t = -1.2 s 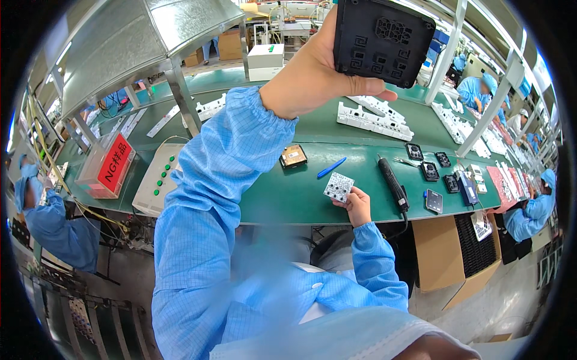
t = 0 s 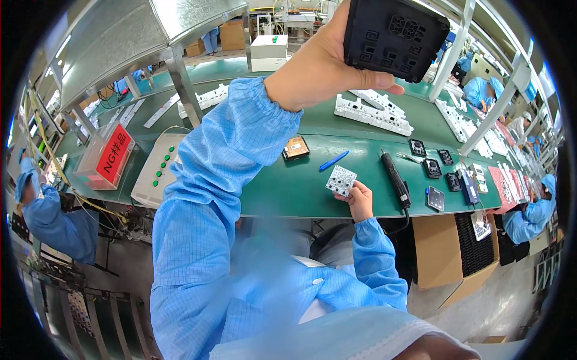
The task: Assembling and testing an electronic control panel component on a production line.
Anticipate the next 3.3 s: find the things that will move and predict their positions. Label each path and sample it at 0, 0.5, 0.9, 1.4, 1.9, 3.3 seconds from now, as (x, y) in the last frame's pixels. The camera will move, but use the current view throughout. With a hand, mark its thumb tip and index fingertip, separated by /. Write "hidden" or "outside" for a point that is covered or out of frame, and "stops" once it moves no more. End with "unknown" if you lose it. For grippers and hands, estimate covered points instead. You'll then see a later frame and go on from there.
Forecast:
black plastic panel housing: (395, 38) (392, 41) (387, 44) (386, 46) (382, 43) (372, 41)
left hand: (386, 85)/outside (387, 87)/outside (382, 87)/outside (383, 85)/(378, 2) (384, 78)/outside (376, 61)/outside

